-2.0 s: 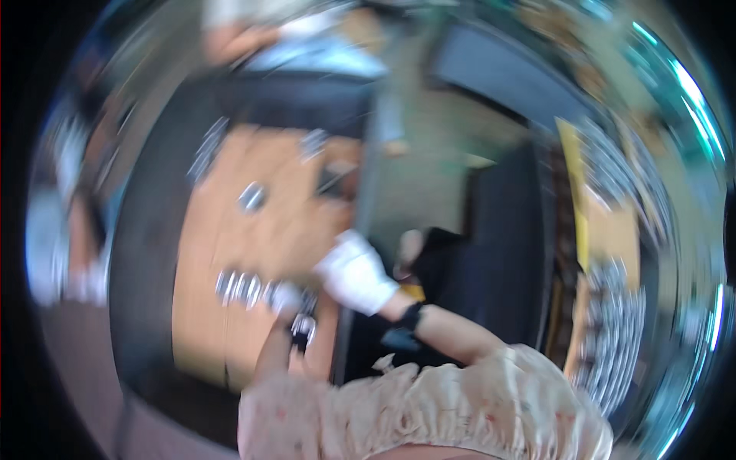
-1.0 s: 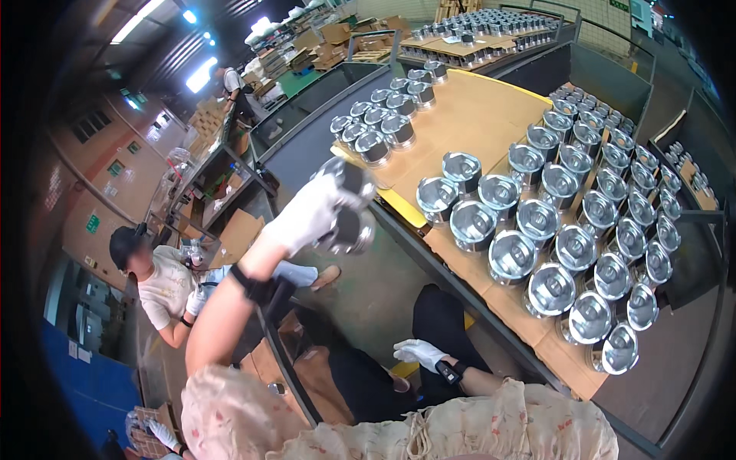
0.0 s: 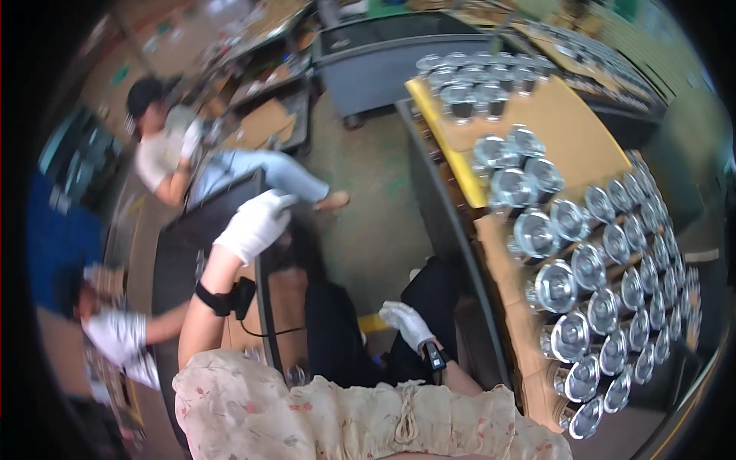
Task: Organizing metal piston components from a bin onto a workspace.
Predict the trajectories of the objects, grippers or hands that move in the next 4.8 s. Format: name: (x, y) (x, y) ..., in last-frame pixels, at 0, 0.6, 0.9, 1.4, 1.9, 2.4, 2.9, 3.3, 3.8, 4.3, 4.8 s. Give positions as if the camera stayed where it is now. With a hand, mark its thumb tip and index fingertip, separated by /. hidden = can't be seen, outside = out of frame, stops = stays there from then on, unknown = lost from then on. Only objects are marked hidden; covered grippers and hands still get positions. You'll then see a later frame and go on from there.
pair of shiny metal pistons: (317, 370) (317, 370) (317, 367) (287, 353) (211, 313) (443, 99) (511, 107) (508, 112) (490, 127) (492, 128) (501, 120)
left hand: (288, 214)/(295, 206) (293, 376)/(290, 375) (302, 366)/(302, 367) (289, 353)/(286, 355) (202, 302)/(203, 297) (420, 96)/(451, 104) (508, 102)/(514, 100) (502, 105)/(508, 109) (491, 125)/(496, 124) (494, 127)/(498, 126) (523, 173)/(542, 185)
right hand: (395, 307)/(387, 303) (409, 305)/(405, 302) (404, 312)/(402, 310) (406, 316)/(402, 315) (392, 316)/(385, 313) (395, 308)/(386, 305) stops

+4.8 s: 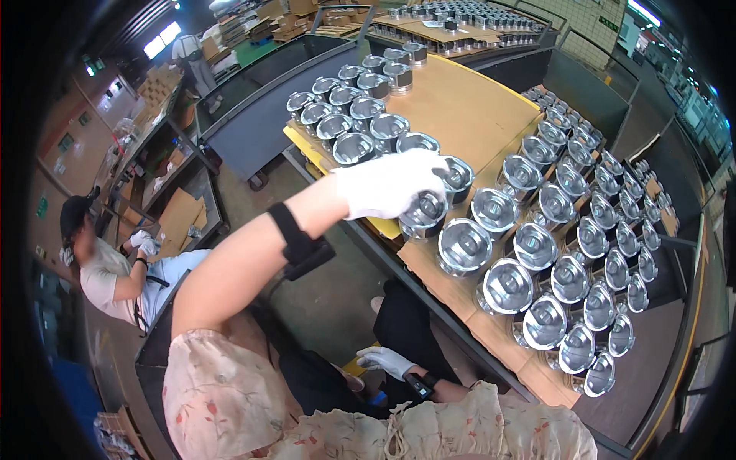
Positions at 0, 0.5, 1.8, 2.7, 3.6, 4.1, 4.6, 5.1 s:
pair of shiny metal pistons: (414, 148) (414, 148) (406, 163) (401, 170) stops
left hand: (412, 189)/(437, 191) (430, 205)/(437, 204) (397, 177)/(410, 177) (346, 156)/(353, 153) (368, 156)/(361, 157) (392, 133)/(389, 135) (362, 147)/(365, 136) (254, 391)/(248, 384)

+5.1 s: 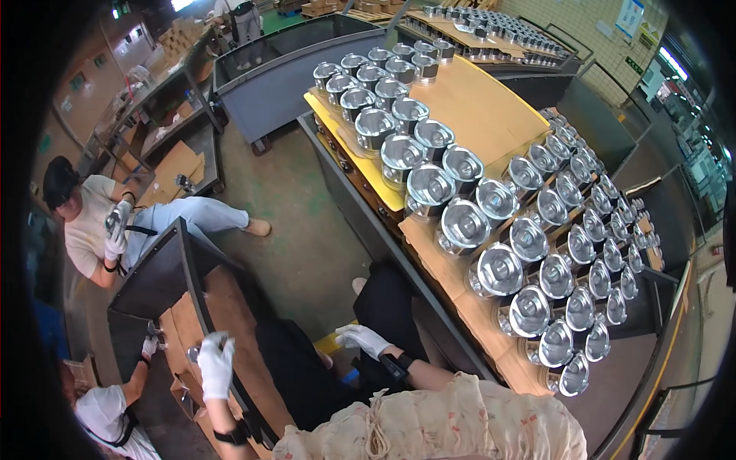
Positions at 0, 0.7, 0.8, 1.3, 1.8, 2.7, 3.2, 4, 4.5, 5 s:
left hand: (230, 344)/(224, 337) (245, 383)/(224, 378) (247, 385)/(223, 379) (246, 385)/(218, 377) (249, 384)/(220, 376) (303, 338)/(300, 330) (272, 402)/(287, 398) outside outside outside
right hand: (344, 332)/(336, 331) (389, 287)/(396, 257) (447, 241)/(459, 210) (481, 214)/(480, 194) (482, 211)/(483, 200) (298, 331)/(291, 327) (392, 296)/(381, 297) (385, 304)/(372, 307) (395, 305)/(379, 307) (387, 293)/(370, 293)

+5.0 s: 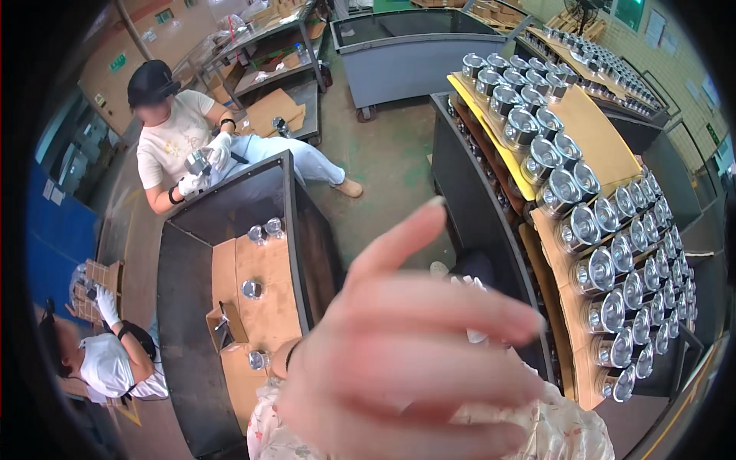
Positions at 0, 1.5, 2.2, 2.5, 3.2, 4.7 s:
left hand: (490, 404)/(506, 391) (479, 443)/(498, 430) (521, 430)/(538, 404) (460, 354)/(469, 356) (427, 296)/(412, 292) (421, 273)/(415, 265)
right hand: (486, 278)/(474, 272) (486, 279)/(474, 273) (486, 281)/(476, 279) (486, 259)/(475, 252) (470, 238)/(460, 226) (434, 262)/(440, 252)

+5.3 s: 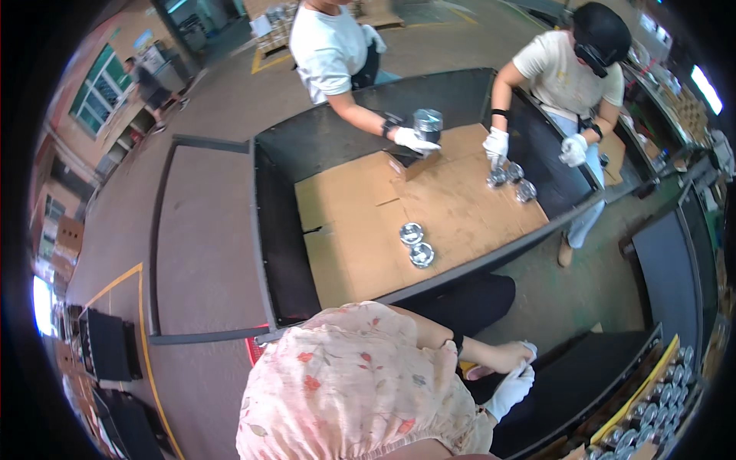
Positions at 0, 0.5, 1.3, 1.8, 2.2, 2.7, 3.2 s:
pair of shiny metal pistons: (416, 245) (416, 245) (416, 245) (415, 246) (473, 292) (648, 435) outside
left hand: (522, 362)/(526, 363) (537, 350)/(533, 356) (427, 228)/(420, 225) (426, 248)/(418, 252) (397, 208)/(398, 209) (650, 399)/(652, 412) unknown
right hand: (522, 363)/(522, 368) (505, 362)/(503, 368) (512, 369)/(506, 369) (493, 380)/(490, 380) (503, 388)/(496, 386) (490, 369)/(486, 368) (495, 384)/(494, 380)

